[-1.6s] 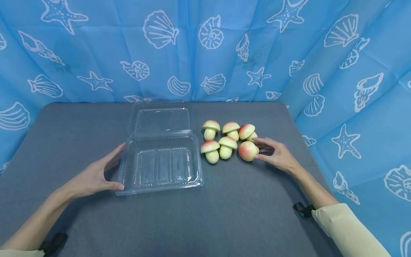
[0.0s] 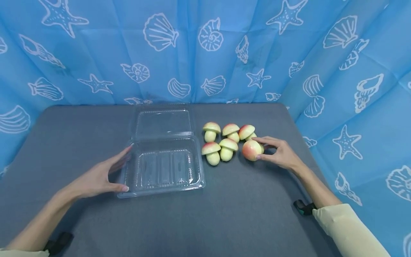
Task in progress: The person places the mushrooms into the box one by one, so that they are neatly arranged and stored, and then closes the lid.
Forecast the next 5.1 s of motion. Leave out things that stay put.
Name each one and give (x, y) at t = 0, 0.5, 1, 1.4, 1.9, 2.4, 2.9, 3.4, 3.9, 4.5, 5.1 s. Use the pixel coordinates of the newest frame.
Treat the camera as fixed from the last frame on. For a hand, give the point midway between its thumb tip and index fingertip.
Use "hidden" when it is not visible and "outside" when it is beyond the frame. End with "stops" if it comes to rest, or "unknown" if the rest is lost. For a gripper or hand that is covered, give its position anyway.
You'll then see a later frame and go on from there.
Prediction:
yellow and red toy mushroom: (253, 150) (252, 144) (245, 140) (233, 137) (218, 137) (208, 140) (197, 143) (188, 147) (177, 154) (164, 162) (152, 168)
right hand: (258, 148) (257, 144) (250, 140) (238, 137) (223, 137) (212, 139) (201, 144) (191, 148) (179, 155) (165, 163) (151, 170)

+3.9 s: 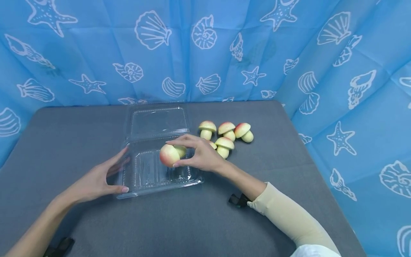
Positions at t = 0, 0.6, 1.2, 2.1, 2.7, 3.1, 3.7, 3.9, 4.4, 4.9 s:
yellow and red toy mushroom: (172, 154) (159, 163) (147, 169) (142, 178) stops
right hand: (175, 155) (160, 163) (147, 171) (143, 177) (145, 171) (154, 163) (171, 151) (179, 146) (195, 139) (208, 135)

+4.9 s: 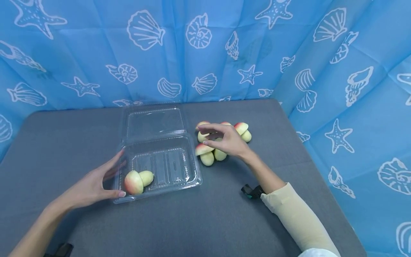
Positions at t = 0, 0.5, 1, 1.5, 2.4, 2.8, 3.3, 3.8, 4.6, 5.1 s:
yellow and red toy mushroom: (243, 131) (243, 131) (243, 131) (243, 131) (243, 131) (243, 131) (241, 131) (242, 130) (245, 122) (244, 121)
right hand: (205, 136) (216, 131) (225, 128) (235, 126) (247, 128) (246, 131) (247, 131) (248, 130) (251, 122) (250, 120)

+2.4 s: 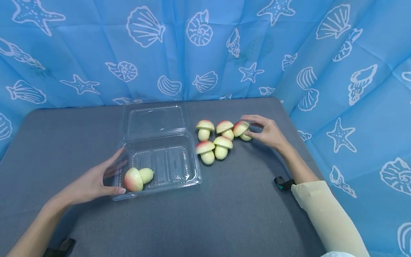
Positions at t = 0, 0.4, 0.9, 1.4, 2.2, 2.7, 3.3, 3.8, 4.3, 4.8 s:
yellow and red toy mushroom: (242, 131) (242, 131) (242, 130) (243, 128) (246, 121) (245, 119) (240, 118) (234, 119) (226, 122) (216, 123)
right hand: (248, 127) (247, 130) (247, 130) (248, 128) (252, 121) (251, 119) (245, 118) (240, 118) (232, 121) (223, 123)

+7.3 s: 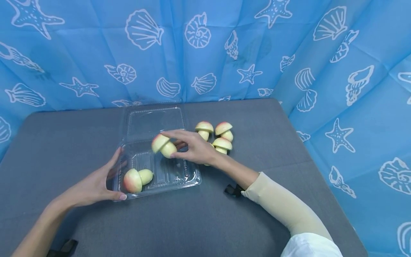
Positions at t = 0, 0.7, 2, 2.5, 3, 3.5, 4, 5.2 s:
yellow and red toy mushroom: (164, 145) (150, 151) (140, 156) stops
right hand: (170, 145) (155, 151) (144, 155) (146, 155) (148, 152) (154, 148) (166, 140) (207, 131)

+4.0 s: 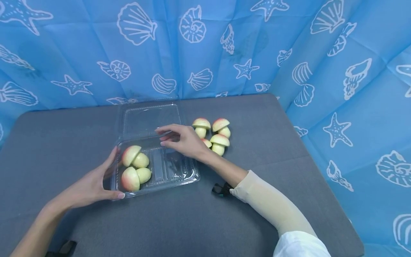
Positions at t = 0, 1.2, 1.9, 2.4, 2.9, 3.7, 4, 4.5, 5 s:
yellow and red toy mushroom: (222, 127) (222, 127) (222, 127) (222, 127) (221, 127) (222, 126) (225, 123) (225, 119) (222, 117)
right hand: (162, 138) (204, 128) (224, 122) (231, 124) (228, 128) (228, 126) (229, 123) (230, 119) (228, 117)

